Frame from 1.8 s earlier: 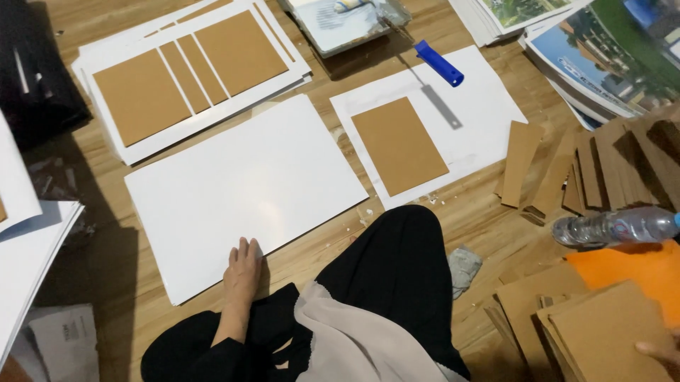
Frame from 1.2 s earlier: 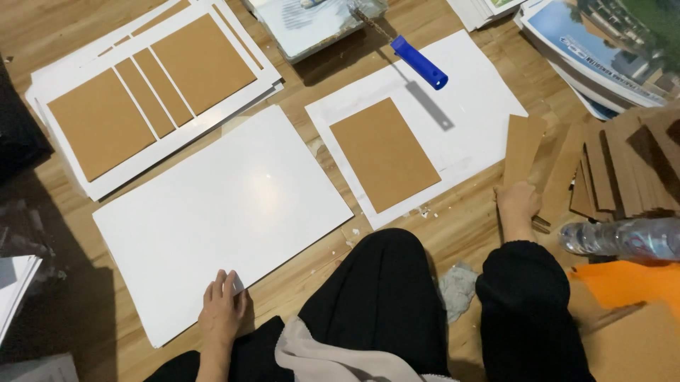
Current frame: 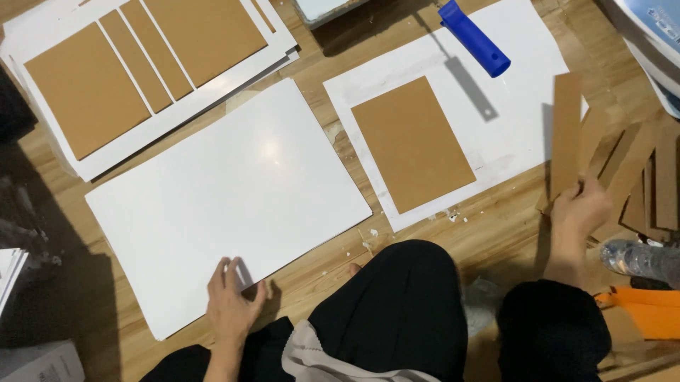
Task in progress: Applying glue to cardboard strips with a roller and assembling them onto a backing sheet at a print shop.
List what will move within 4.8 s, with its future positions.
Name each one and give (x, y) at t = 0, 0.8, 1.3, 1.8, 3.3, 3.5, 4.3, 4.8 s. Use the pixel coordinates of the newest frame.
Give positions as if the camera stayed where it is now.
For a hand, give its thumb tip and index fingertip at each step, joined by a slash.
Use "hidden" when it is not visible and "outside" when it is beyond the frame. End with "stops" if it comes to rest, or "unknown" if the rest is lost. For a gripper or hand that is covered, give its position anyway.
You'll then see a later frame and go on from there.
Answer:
blue-handled glue roller: (447, 8) (447, 8) (447, 8) (447, 8) (447, 8) (447, 8) (449, 1) (528, 238)
narrow brown cardboard strip: (566, 136) (452, 118) (449, 120) (462, 125) stops
narrow brown cardboard strip: (588, 143) (588, 143) (588, 143) (588, 143) (475, 116) stops
left hand: (267, 280)/(236, 260) (393, 221)/(401, 204) (393, 219)/(400, 202) (393, 220)/(399, 200) (391, 221)/(401, 203) (392, 221)/(402, 205) (398, 222)/(399, 204) (390, 231)/(393, 215)
right hand: (579, 191)/(578, 179) (474, 151)/(476, 136) (472, 153)/(473, 140) (534, 157)/(562, 166) (484, 136)/(488, 130) (552, 64)/(541, 65) (474, 66)/(470, 8) (604, 343)/(590, 294)

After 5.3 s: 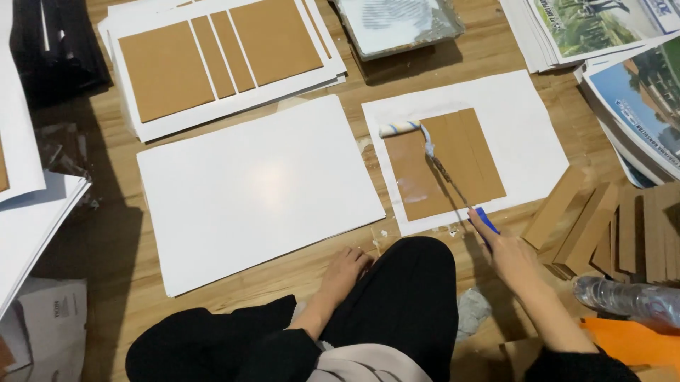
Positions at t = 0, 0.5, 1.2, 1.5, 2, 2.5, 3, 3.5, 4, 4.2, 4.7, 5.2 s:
blue-handled glue roller: (452, 184) (483, 255) (496, 285) (517, 251) (497, 197) (552, 244) (514, 149) (559, 253) (561, 247) (551, 212) (527, 161) (569, 257)
right hand: (483, 248)/(471, 218) (554, 347)/(515, 289) outside/(534, 338) (570, 340)/(554, 286) (534, 263)/(520, 223) (616, 346)/(599, 294) (563, 212)/(543, 178) (627, 354)/(612, 304) (636, 338)/(615, 293) (601, 284)/(587, 246) (575, 228)/(557, 192) (646, 350)/(625, 306)

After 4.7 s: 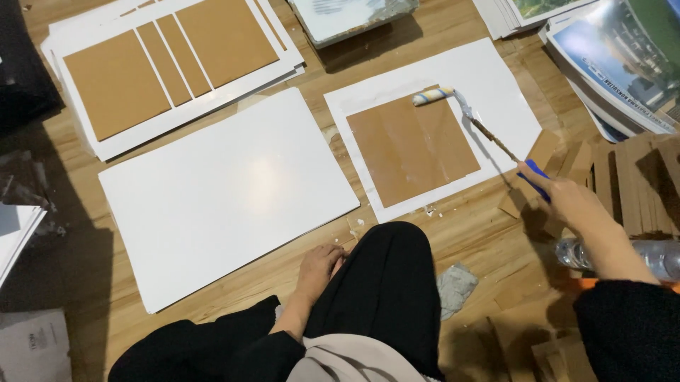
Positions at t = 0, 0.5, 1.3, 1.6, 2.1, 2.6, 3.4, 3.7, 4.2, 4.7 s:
blue-handled glue roller: (493, 138) (541, 229) (463, 177) (462, 186) (486, 235) (447, 204) (471, 240) (370, 97) (336, 69) (335, 69)
left hand: (343, 260)/(345, 255) (342, 261)/(344, 258) (340, 261)/(343, 257) (340, 260)/(344, 256) (340, 262)/(342, 257) (338, 260)/(341, 254) (337, 263)/(340, 256) (324, 264)/(328, 242) (322, 205)/(315, 179) (325, 190)/(312, 165)
right hand: (542, 199)/(522, 166) (617, 312)/(594, 271) (503, 242)/(488, 210) (492, 250)/(480, 222) (532, 312)/(516, 274) (492, 263)/(473, 235) (525, 320)/(512, 278) (399, 165)/(405, 125) (357, 90)/(356, 79) (443, 37)/(448, 25)

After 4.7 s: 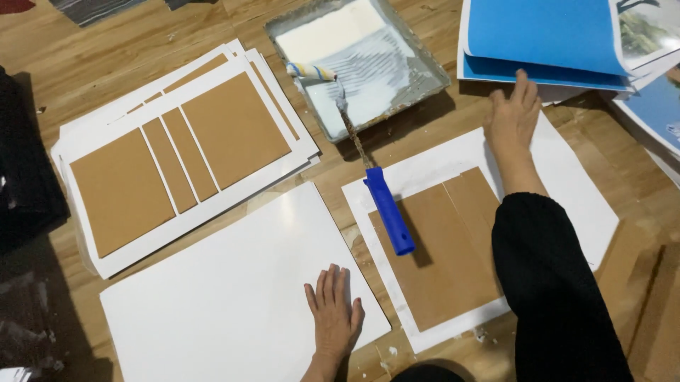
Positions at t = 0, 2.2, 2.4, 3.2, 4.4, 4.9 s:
large brown cardboard panel: (430, 257) (430, 257) (430, 257) (430, 257) (430, 257) (414, 280)
large blue and white paper sheet: (544, 35) (143, 343) outside outside outside outside
left hand: (358, 299)/(342, 270) outside outside outside outside outside

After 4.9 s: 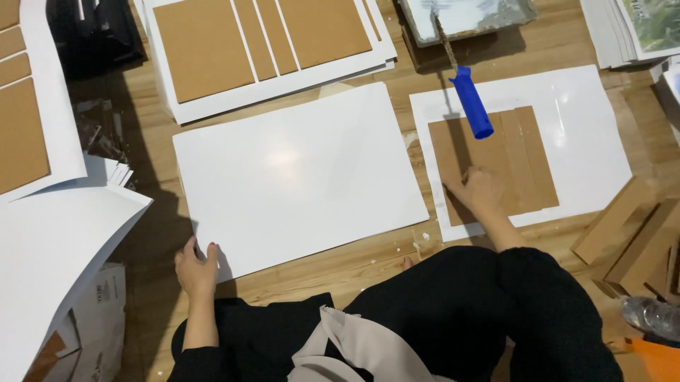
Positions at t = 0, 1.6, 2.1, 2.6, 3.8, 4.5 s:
large brown cardboard panel: (476, 169) hidden hidden hidden (262, 198) (257, 199)
left hand: (213, 246)/(193, 240) (210, 234)/(199, 228) (210, 235)/(197, 227) (209, 243)/(208, 231) (220, 227)/(220, 227) (215, 230)/(215, 231)

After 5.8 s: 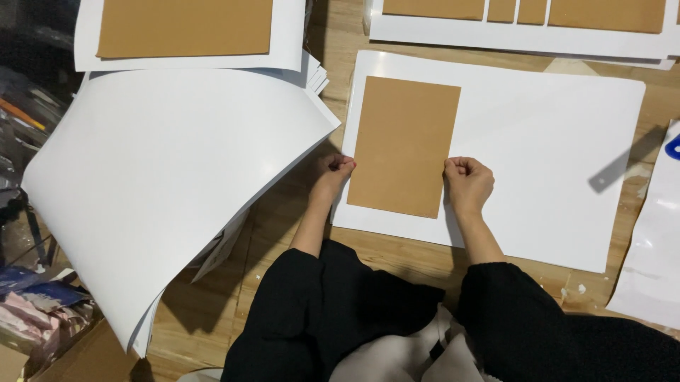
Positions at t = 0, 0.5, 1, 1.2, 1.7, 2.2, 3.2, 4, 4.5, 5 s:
large brown cardboard panel: (405, 146) (405, 147) (403, 147) (402, 148) (402, 148) (400, 148) (388, 147) stops
narrow brown cardboard strip: hidden hidden hidden hidden hidden hidden outside outside (472, 166) (461, 163)
left hand: (354, 166)/(350, 164) (353, 166)/(350, 165) (352, 166)/(348, 165) (352, 166)/(348, 165) (352, 166)/(348, 165) (350, 167)/(346, 165) (351, 169)/(344, 166) (366, 171)/(361, 156) (436, 193)/(438, 160) (441, 197)/(442, 161)
right hand: (449, 167)/(450, 166) (449, 167)/(450, 165) (447, 167)/(449, 166) (447, 168)/(449, 166) (447, 167)/(448, 165) (446, 167)/(449, 166) outside outside (468, 183)/(470, 183) (465, 186)/(464, 186)

